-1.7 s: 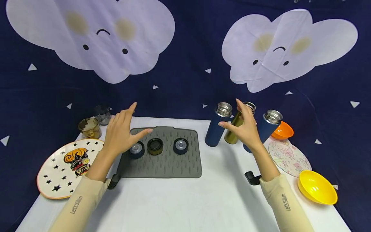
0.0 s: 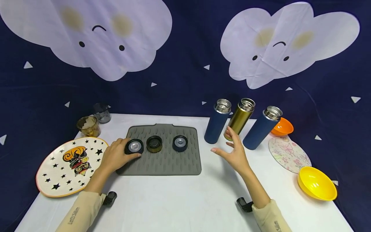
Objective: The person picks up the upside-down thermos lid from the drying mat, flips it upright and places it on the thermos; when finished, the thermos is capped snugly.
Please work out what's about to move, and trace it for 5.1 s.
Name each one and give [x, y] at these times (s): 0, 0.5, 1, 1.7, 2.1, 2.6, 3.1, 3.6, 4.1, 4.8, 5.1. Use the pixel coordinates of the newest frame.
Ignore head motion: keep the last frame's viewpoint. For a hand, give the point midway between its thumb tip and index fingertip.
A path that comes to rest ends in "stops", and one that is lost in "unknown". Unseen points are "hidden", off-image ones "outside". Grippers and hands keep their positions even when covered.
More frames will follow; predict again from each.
blue lid with silver top: [134, 147] [143, 145] [165, 148] [182, 155] [183, 152] [180, 157] [180, 153] [180, 143] [182, 143] [195, 135] [204, 133]
blue thermos: [217, 122] [217, 122] [217, 122] [217, 122] [217, 122] [217, 122] [217, 122] [217, 122] [218, 122] [220, 145] [219, 149]
left hand: [135, 147] [144, 146] [166, 150] [182, 156] [183, 154] [184, 158] [184, 155] [182, 144] [185, 144] [196, 136] [205, 134]
right hand: [221, 137] [212, 144] [198, 148] [185, 154] [185, 156] [185, 159] [191, 151] [225, 113] [219, 110] [220, 134] [219, 138]

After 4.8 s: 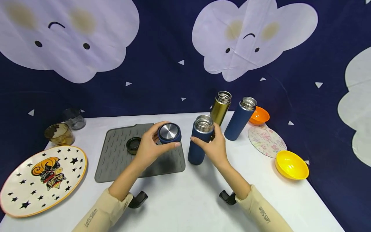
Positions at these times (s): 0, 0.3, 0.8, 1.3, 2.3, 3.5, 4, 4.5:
blue lid with silver top: [169, 133] [178, 131] [192, 123] [204, 124] [205, 126] [205, 127] [201, 128] [201, 125]
blue thermos: [199, 140] [199, 144] [199, 145] [199, 146] [199, 147] [199, 149] [198, 148] [197, 146]
left hand: [175, 134] [182, 131] [197, 125] [209, 128] [203, 125] [211, 129] [207, 127] [200, 127]
right hand: [199, 129] [198, 134] [199, 135] [198, 135] [198, 137] [199, 140] unknown

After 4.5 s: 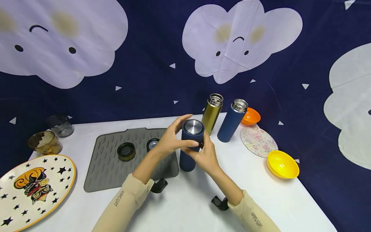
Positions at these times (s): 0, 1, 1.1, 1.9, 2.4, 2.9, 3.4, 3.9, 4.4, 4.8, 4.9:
blue lid with silver top: [193, 129] [191, 100] stops
gold thermos lid: [126, 151] [126, 151] [126, 151] [126, 148] [142, 147] [154, 155] [156, 158] [160, 157] [155, 167] stops
blue thermos: [190, 150] [186, 119] stops
left hand: [193, 131] [113, 149] [116, 149] [129, 147] [146, 147] [158, 154] [160, 159] [153, 153] [162, 165] [164, 170] [164, 169]
right hand: [189, 136] [188, 107] [189, 107] [192, 118] [178, 140] [163, 152] [161, 156] [163, 160] [160, 170] [160, 173] [161, 173]

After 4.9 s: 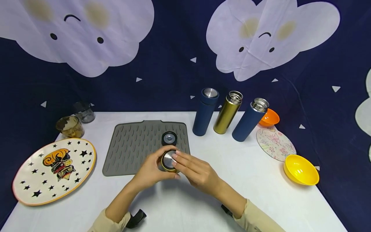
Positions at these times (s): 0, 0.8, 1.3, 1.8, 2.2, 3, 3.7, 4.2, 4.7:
gold thermos lid: [170, 161] [169, 157] [170, 159] [171, 158] [174, 156] [199, 134] [218, 122] [217, 122] [220, 122]
gold thermos: [228, 113] [228, 113] [230, 113] [229, 115] [227, 125] [216, 141] [223, 139] stops
left hand: [180, 163] [175, 158] [176, 160] [177, 160] [180, 157] [204, 134] [222, 122] [216, 119] [222, 121]
right hand: [177, 166] [225, 116] [231, 106] [230, 108] [227, 120] [213, 136] [212, 135] [211, 135] [214, 138]

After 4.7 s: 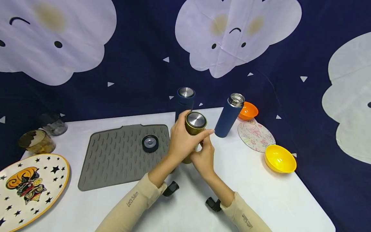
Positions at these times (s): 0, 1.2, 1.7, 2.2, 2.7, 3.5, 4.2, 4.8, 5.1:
gold thermos lid: [196, 122] [194, 123] [195, 124] [193, 125] [191, 127] [199, 120] [211, 96] stops
gold thermos: [191, 143] [189, 144] [191, 144] [189, 143] [187, 145] [194, 138] [205, 114] stops
right hand: [193, 138] [192, 137] [193, 138] [191, 135] [188, 138] [196, 131] [209, 106] [210, 114] [201, 125]

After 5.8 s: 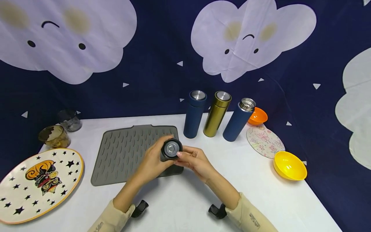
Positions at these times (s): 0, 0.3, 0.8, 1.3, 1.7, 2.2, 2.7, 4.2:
blue lid with dark printed top: [172, 149] [174, 150] [168, 159] [166, 162] [167, 158] [167, 157] [167, 156] [190, 126]
blue thermos: [238, 120] [238, 120] [238, 120] [238, 120] [238, 120] [238, 120] [239, 120] [208, 142]
left hand: [175, 149] [170, 147] [173, 160] [174, 162] [174, 161] [173, 158] [173, 157] [193, 125]
right hand: [176, 152] [177, 155] [175, 161] [174, 162] [191, 145] [232, 125] [243, 117] [208, 135]

